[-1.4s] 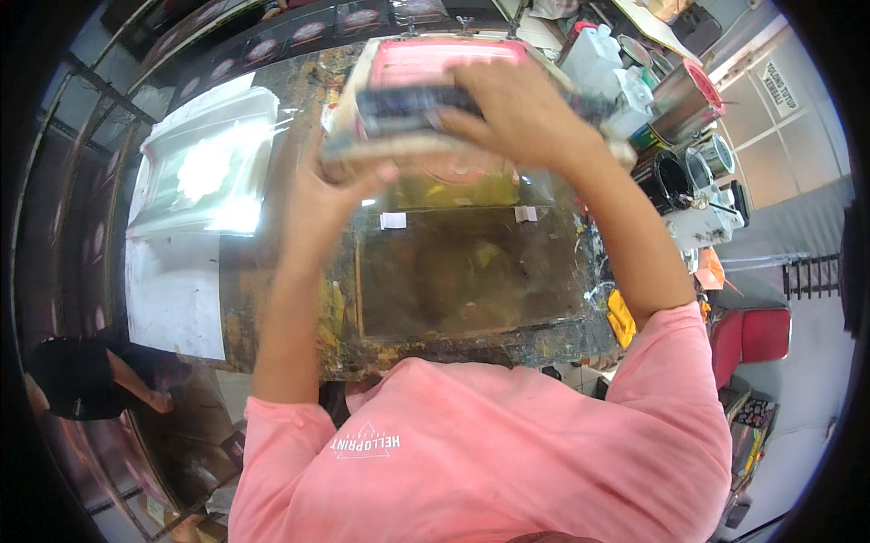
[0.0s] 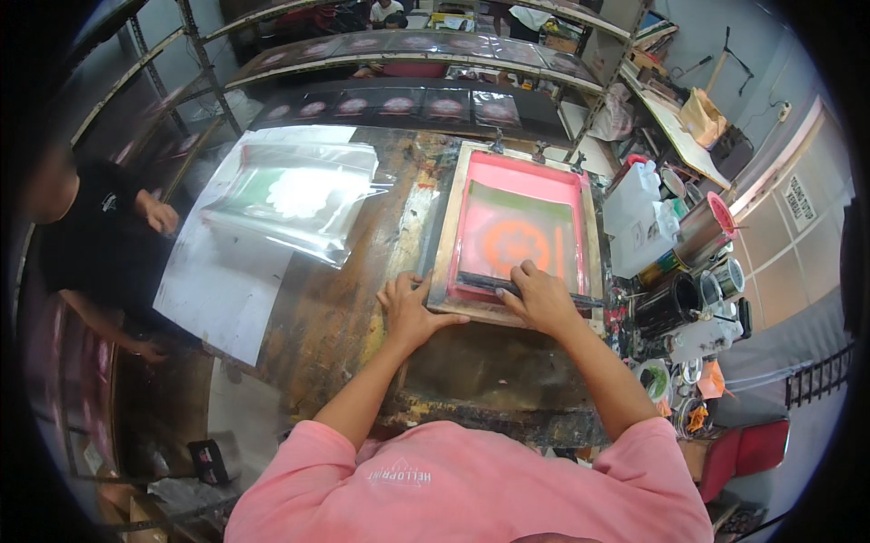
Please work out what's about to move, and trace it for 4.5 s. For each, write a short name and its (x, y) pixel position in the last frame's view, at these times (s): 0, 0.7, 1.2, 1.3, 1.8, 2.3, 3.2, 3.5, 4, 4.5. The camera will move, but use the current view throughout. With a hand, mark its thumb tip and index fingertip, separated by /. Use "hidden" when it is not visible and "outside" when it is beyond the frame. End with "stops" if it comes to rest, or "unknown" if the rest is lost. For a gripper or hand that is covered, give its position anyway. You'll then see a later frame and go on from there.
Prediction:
wooden screen printing frame: (519, 238) (557, 165) (562, 142) (562, 142) (553, 148) (552, 150) (550, 161) (526, 149) (493, 144) (542, 191)
black squeegee: (527, 289) (569, 137) (575, 117) (570, 119) (577, 125) (570, 124) hidden hidden hidden (610, 179)
clear plastic sheet with flower print: hidden (513, 250) (434, 193) (374, 190) (243, 233) (162, 354) hidden hidden hidden hidden
clear plastic sheet with flower print: (296, 194) (296, 194) (296, 194) (296, 194) (294, 196) (292, 198) (478, 239) (512, 249) stops
left hand: (466, 322)/(432, 273) (478, 313)/(440, 270) (338, 203)/(321, 182) (279, 208)/(265, 186) (185, 235)/(154, 228) (324, 226)/(319, 213) (529, 326)/(521, 271) (561, 348)/(553, 283) (565, 351)/(554, 289) (484, 230)/(456, 205)
right hand: (500, 295)/(518, 282) (543, 125)/(569, 135) (544, 102)/(577, 120) (544, 104)/(577, 122) (548, 108)/(581, 122) (543, 113)/(568, 108) (531, 110)/(563, 124) (531, 85)/(571, 118) (533, 73)/(574, 103) (517, 150)/(549, 153)

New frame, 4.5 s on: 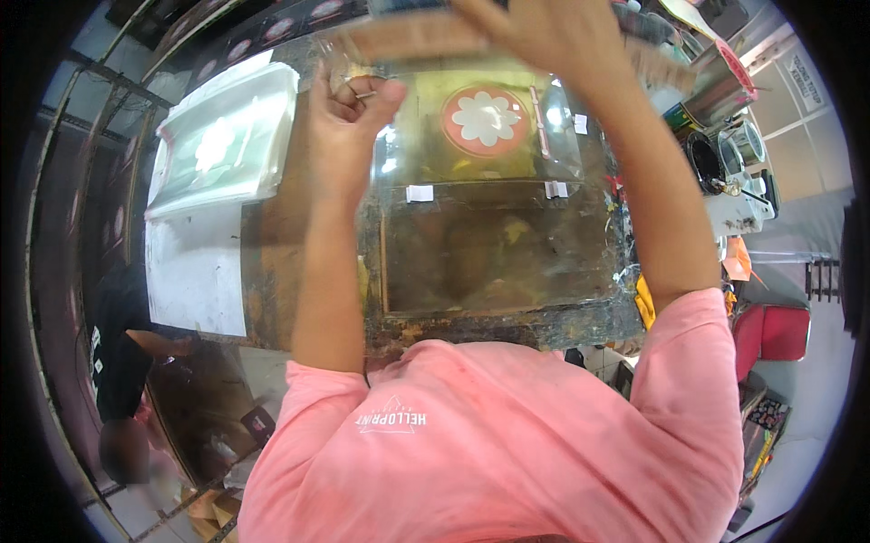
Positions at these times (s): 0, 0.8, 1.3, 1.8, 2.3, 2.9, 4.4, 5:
wooden screen printing frame: (503, 38) (490, 114) (490, 95) outside outside outside outside outside
black squeegee: (598, 14) (500, 96) (522, 158) (549, 59) outside outside hidden hidden
clear plastic sheet with flower print: (484, 119) hidden hidden (492, 118) (371, 70) (171, 196) hidden hidden
clear plastic sheet with flower print: (215, 144) (215, 144) (215, 144) (215, 144) (215, 144) hidden (491, 116) (493, 116)
left hand: (435, 102)/(397, 81) (445, 235)/(397, 188) (443, 196)/(382, 152) (448, 211)/(394, 165) (267, 122)/(242, 107) (203, 182)/(175, 159) (578, 227)/(551, 151) (579, 232)/(552, 160)
right hand: outside (472, 105)/(483, 91) (487, 169)/(499, 144) outside outside outside outside outside

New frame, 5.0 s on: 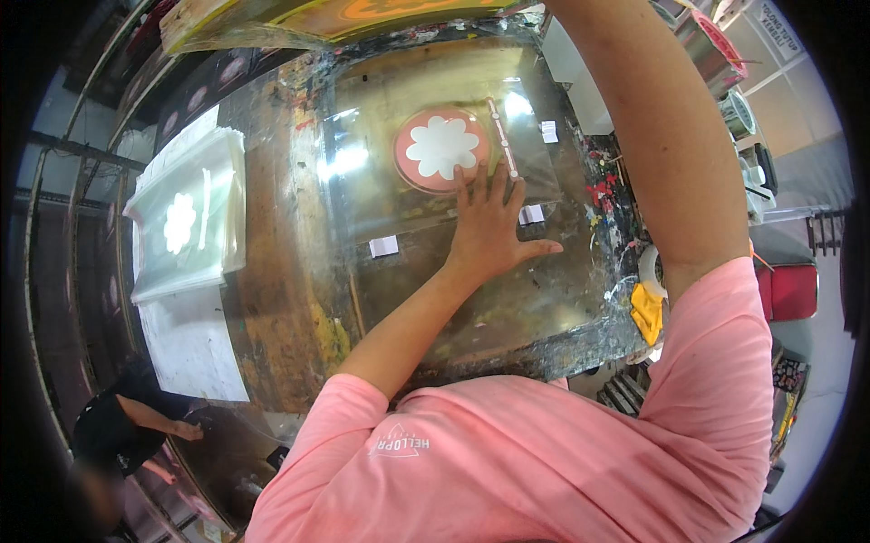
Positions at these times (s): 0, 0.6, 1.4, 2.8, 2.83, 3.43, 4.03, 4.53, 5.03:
wooden screen printing frame: (353, 14) (352, 28) (438, 139) (435, 99) (425, 89) (407, 5) (396, 21) (390, 5) (421, 15)
black squeegee: hidden hidden (442, 90) (469, 80) (458, 68) outside outside outside hidden
clear plastic sheet with flower print: (440, 147) (440, 152) hidden (425, 182) (425, 182) (309, 131) (149, 267) (161, 471) (161, 471)
clear plastic sheet with flower print: (179, 223) (179, 223) (179, 223) (179, 223) (179, 223) (179, 223) (178, 229) (177, 235) (291, 194)
left hand: (557, 252)/(515, 178) (550, 243)/(514, 179) (414, 274)/(357, 244) (391, 215)/(310, 166) (399, 227)/(321, 182) (273, 169)/(241, 155) (143, 303)/(131, 311) (221, 250)/(208, 235) (388, 203)/(363, 186)
right hand: outside outside (426, 97)/(418, 88) (397, 99)/(431, 62) (390, 85)/(429, 52) outside outside outside outside

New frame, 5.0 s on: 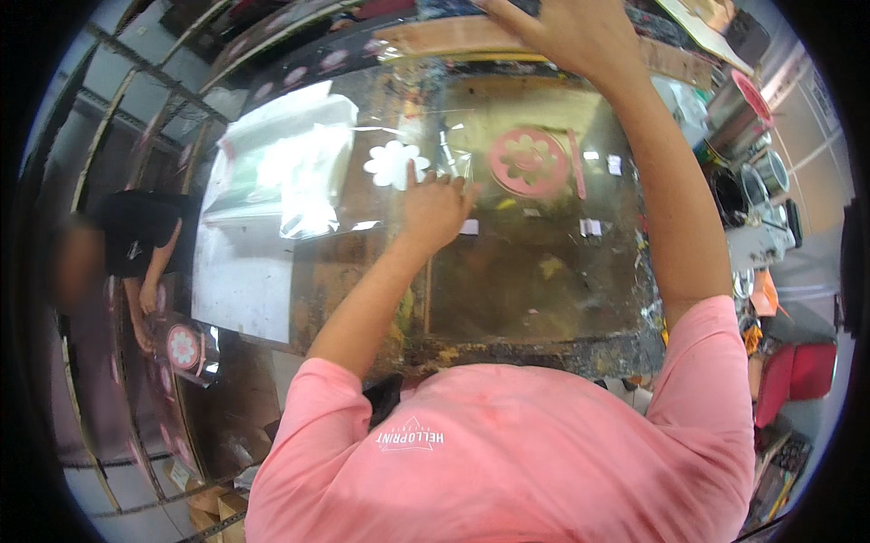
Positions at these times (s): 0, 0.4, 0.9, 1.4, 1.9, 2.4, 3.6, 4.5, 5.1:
wooden screen printing frame: (544, 48) (522, 41) (487, 49) (502, 48) (516, 49) (541, 102) (528, 151) (536, 36) (517, 24)
black squeegee: hidden hidden hidden hidden hidden (608, 77) (533, 110) (532, 47) outside
clear plastic sheet with flower print: (396, 164) (512, 150) (528, 158) (527, 159) (524, 159) (526, 171) hidden (528, 157) (311, 136)
left hand: (477, 193)/(455, 177) (593, 244)/(567, 177) (600, 265)/(583, 190) (599, 263)/(580, 197) (594, 246)/(574, 191) (439, 131)/(370, 107) (486, 262)/(442, 217) (497, 243)/(446, 196) (263, 185)/(242, 176)
right hand: outside outside outside outside outside (491, 61)/(535, 29) (510, 121)/(521, 111) outside outside

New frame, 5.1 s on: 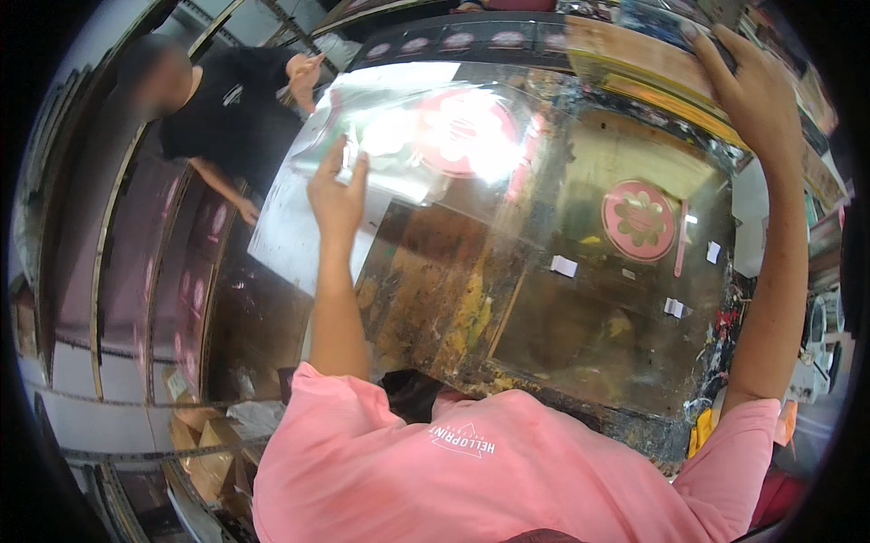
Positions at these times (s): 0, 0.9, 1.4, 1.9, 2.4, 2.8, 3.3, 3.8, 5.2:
wooden screen printing frame: (687, 88) (690, 104) (694, 129) (671, 107) (675, 112) (669, 159) (641, 203) (642, 200) (704, 110)
black squeegee: (707, 48) (718, 68) hidden hidden hidden (701, 165) (661, 159) (647, 194) (720, 86)
clear plastic sheet with flower print: (465, 133) (328, 313) (328, 313) (328, 313) hidden hidden hidden hidden hidden
clear plastic sheet with flower print: (391, 135) (394, 137) (615, 191) (637, 218) (639, 217) (645, 223) hidden hidden (665, 216)
left hand: (368, 152)/(346, 135) (401, 149)/(399, 142) (646, 308)/(644, 241) (675, 340)/(675, 265) (674, 343)/(674, 275) (622, 199)/(591, 156) (570, 300)/(542, 240) (568, 305)/(544, 243) (606, 228)/(577, 179)
right hand: (698, 42)/(717, 43) (684, 53)/(712, 50) (682, 58)/(718, 77) (679, 32)/(717, 63) (680, 22)/(720, 58) (670, 141)/(699, 107) (648, 164)/(642, 147) (629, 202)/(635, 185) (678, 58)/(707, 68)

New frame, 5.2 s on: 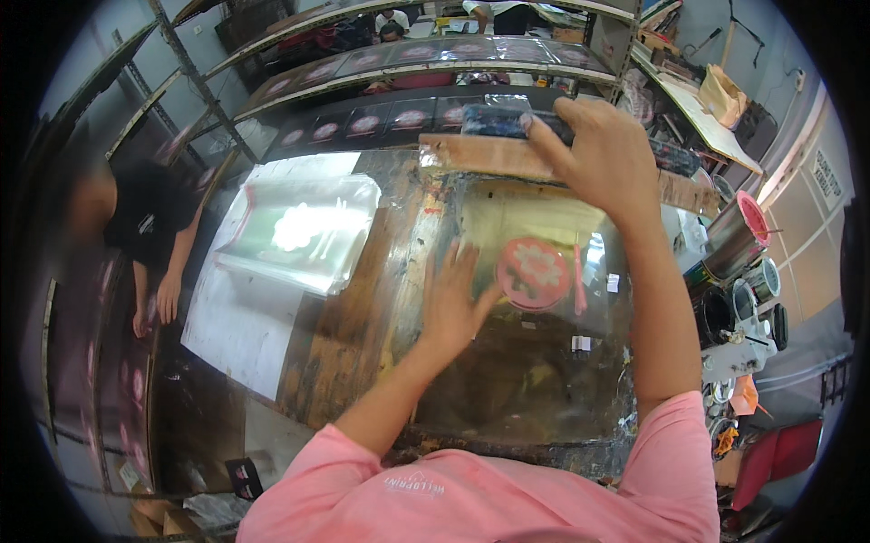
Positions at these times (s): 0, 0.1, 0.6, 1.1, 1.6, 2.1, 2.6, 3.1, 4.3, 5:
wooden screen printing frame: (564, 166) (566, 156) (554, 170) (569, 171) (569, 168) (546, 180) (485, 164) (570, 186) (531, 268) (544, 252)
black squeegee: (578, 138) (580, 128) (578, 139) (584, 139) (577, 132) hidden hidden hidden (541, 238) (563, 279)
clear plastic sheet with flower print: (533, 270) (527, 249) (289, 228) (181, 306) (181, 306) (181, 306) hidden hidden hidden hidden
clear plastic sheet with flower print: (296, 227) (296, 227) (301, 226) (305, 225) (342, 225) (521, 260) (531, 272) (531, 270) hidden hidden
left hand: (498, 290)/(467, 251) (468, 248)/(446, 219) (238, 250)/(224, 234) (327, 265)/(318, 241) (376, 256)/(373, 246) (576, 358)/(562, 292) (584, 375)/(575, 310) (582, 370)/(577, 306) (470, 367)/(436, 326) (480, 297)/(434, 251)
right hand: (533, 127)/(568, 124) (534, 123)/(573, 123) (539, 128)/(584, 132) (532, 134)/(578, 140) (529, 123)/(566, 116) (528, 118)/(571, 125) (527, 99)/(573, 117) (519, 96)/(572, 104) (519, 246)/(527, 232) (529, 279)/(550, 257)

